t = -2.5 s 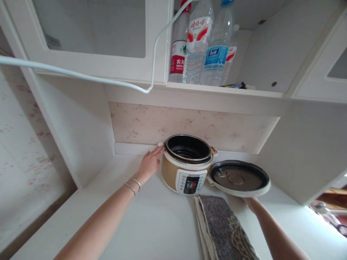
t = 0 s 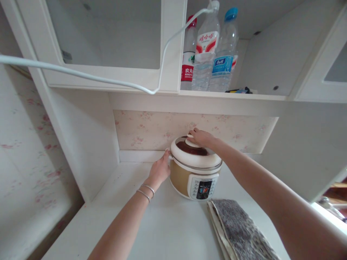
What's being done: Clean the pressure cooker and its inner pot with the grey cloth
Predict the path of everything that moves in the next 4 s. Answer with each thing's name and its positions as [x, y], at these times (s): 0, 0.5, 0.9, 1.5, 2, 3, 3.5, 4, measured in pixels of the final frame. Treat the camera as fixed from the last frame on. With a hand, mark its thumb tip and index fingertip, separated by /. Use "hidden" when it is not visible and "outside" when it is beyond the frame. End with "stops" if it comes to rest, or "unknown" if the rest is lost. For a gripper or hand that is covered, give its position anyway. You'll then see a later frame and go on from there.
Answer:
grey patterned cloth: [239, 232] [239, 232] [239, 232] [239, 232] [239, 232] hidden [299, 233] [213, 133]

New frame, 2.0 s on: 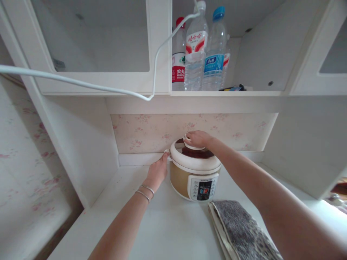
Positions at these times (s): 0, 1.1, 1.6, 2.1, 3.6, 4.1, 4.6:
white and brown pressure cooker lid: [195, 154] [212, 152] stops
grey patterned cloth: [240, 232] hidden [304, 235] [209, 133] [205, 154] [196, 154] [183, 138]
left hand: [162, 166]/[168, 154] [165, 169]/[172, 156] [165, 169]/[172, 156] [165, 168]/[172, 155] [202, 157]/[209, 152] [209, 146]/[204, 134] [185, 134]/[185, 134]

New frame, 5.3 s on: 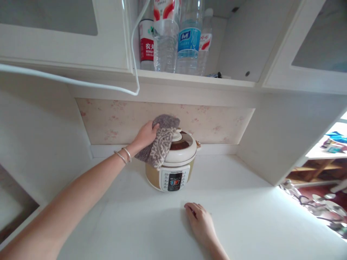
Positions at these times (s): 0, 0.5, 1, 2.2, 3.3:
grey patterned cloth: [159, 140] [158, 136] hidden [172, 160] [166, 167]
left hand: [158, 124]/[156, 125] [175, 120]/[176, 121] unknown
right hand: [189, 205]/[184, 208] [190, 204]/[185, 207] [189, 204]/[184, 207] [191, 205]/[187, 210] [174, 195]/[178, 181]

